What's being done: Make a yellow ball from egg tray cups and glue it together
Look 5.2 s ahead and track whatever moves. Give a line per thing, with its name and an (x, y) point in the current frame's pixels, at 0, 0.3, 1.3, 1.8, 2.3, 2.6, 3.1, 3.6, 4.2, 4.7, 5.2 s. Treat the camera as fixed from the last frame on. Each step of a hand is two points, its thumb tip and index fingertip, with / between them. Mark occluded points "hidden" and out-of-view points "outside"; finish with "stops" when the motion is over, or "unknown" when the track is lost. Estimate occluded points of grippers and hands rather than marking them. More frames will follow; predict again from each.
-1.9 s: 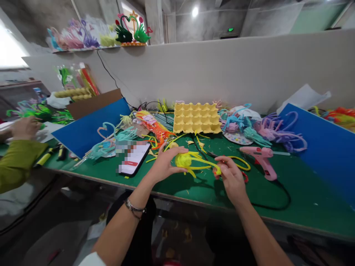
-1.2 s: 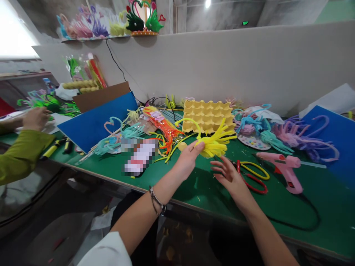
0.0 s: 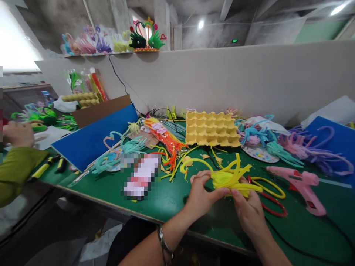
yellow pipe-cleaner swan: (224, 180) (222, 179) (222, 181) (188, 151) (178, 122) (174, 125) stops
left hand: (229, 191)/(225, 178) (227, 188)/(224, 172) (231, 193)/(225, 176) (195, 148)/(187, 156) (187, 122)/(175, 122) (208, 146)/(197, 133) (209, 159)/(199, 152) (218, 147)/(208, 144) (212, 137)/(209, 138) (209, 129)/(206, 130) (208, 129)/(204, 128)
right hand: (227, 184)/(224, 168) (227, 185)/(223, 169) (232, 191)/(227, 174) (215, 203)/(227, 171) (227, 192)/(224, 176) (225, 190)/(218, 183) (219, 193)/(214, 194) (219, 195)/(214, 199) (222, 196)/(215, 199) (229, 199)/(221, 203) (233, 204)/(225, 207)

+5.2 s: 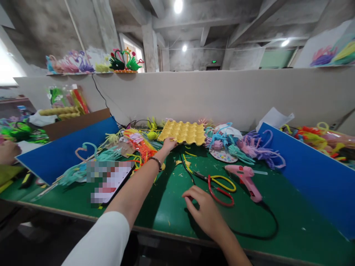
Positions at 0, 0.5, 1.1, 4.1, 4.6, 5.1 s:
yellow egg tray: (183, 132) (184, 136) (184, 136) (187, 155) (165, 145) (178, 155)
left hand: (177, 136)/(175, 136) (163, 129)/(159, 128) (168, 141)/(166, 141) (154, 138)/(154, 142) (167, 144)/(180, 148) (195, 166)/(199, 167)
right hand: (186, 197)/(181, 201) (185, 200)/(179, 204) (175, 210)/(169, 214) (202, 183)/(200, 169) (242, 179)/(234, 157) (206, 168)/(205, 170)

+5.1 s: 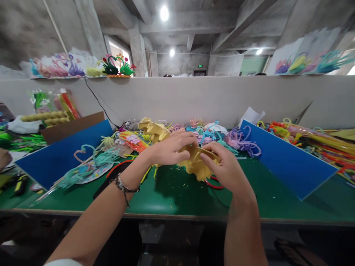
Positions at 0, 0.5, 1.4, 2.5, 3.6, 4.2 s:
yellow egg tray: (176, 148) (172, 145) (176, 147) (162, 150) (161, 167) (169, 175)
left hand: (192, 151)/(194, 153) (202, 135)/(194, 148) (200, 129)/(193, 144) (201, 130)/(188, 139) (194, 148)/(183, 154) (193, 139)/(180, 147)
right hand: (200, 153)/(199, 155) (199, 148)/(200, 157) (194, 153)/(196, 145) (195, 143)/(196, 137) (194, 159)/(198, 164) (206, 145)/(205, 152)

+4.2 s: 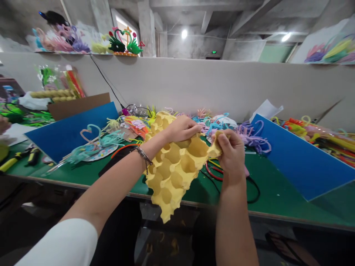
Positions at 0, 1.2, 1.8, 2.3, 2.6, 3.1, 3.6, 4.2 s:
yellow egg tray: (173, 161) (163, 145) (156, 166) (157, 162) (155, 160) (156, 161) (159, 166) (160, 168)
left hand: (203, 126)/(187, 134) (185, 96)/(173, 121) (191, 139)/(180, 146) (189, 134)/(181, 139) (184, 131)/(176, 137) (185, 131)/(177, 137) (188, 134)/(182, 141) (189, 135)/(183, 142)
right hand: (217, 133)/(214, 141) (217, 161)/(204, 155) (186, 156)/(181, 156) (182, 143)/(185, 146) (179, 142)/(182, 146) (183, 142)/(185, 145) (184, 148)/(181, 147) (184, 148)/(191, 157)

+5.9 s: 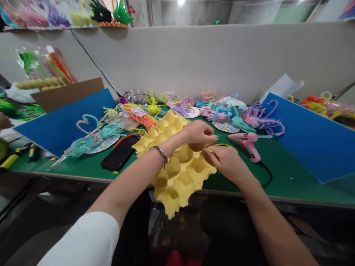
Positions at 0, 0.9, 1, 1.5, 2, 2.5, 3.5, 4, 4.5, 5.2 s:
yellow egg tray: (173, 160) (178, 164) (178, 165) (178, 164) (179, 165) (179, 165) (179, 164) (179, 164) (178, 164) (176, 163)
left hand: (216, 137)/(206, 143) (219, 148)/(213, 153) (220, 148)/(213, 153) (221, 150)/(212, 154) (221, 150)/(210, 152) (221, 152)/(211, 155) (221, 147)/(209, 149) (220, 145)/(210, 148) (220, 142)/(209, 146) (219, 140)/(207, 143)
right hand: (206, 149)/(213, 162) (206, 158)/(209, 163) (206, 158)/(211, 165) (205, 162)/(207, 165) (206, 161)/(207, 163) (205, 164)/(207, 166) (204, 160)/(208, 162) (205, 157)/(209, 160) (210, 153)/(212, 155) (212, 160)/(214, 152)

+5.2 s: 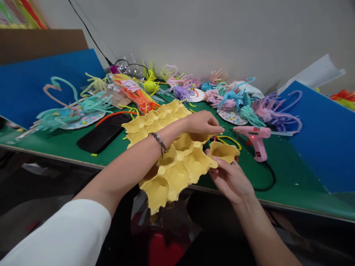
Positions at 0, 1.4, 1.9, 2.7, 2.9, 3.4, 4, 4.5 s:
yellow egg tray: (166, 153) (166, 149) (165, 147) stops
yellow egg tray cup: (224, 152) (232, 150) (253, 144) (206, 140) (206, 140) (206, 140) (206, 140) hidden
left hand: (224, 131)/(208, 134) (216, 123)/(204, 127) (213, 123)/(201, 123) (214, 122)/(200, 125) (214, 121)/(199, 125) (214, 120)/(200, 124) (215, 119)/(201, 120) (215, 120)/(203, 129)
right hand: (211, 156)/(214, 146) (215, 147)/(219, 142) (236, 141)/(238, 144) (212, 142)/(207, 142) (194, 149)/(195, 146) (194, 138)/(197, 140) (195, 137)/(199, 146) (196, 140)/(197, 145)

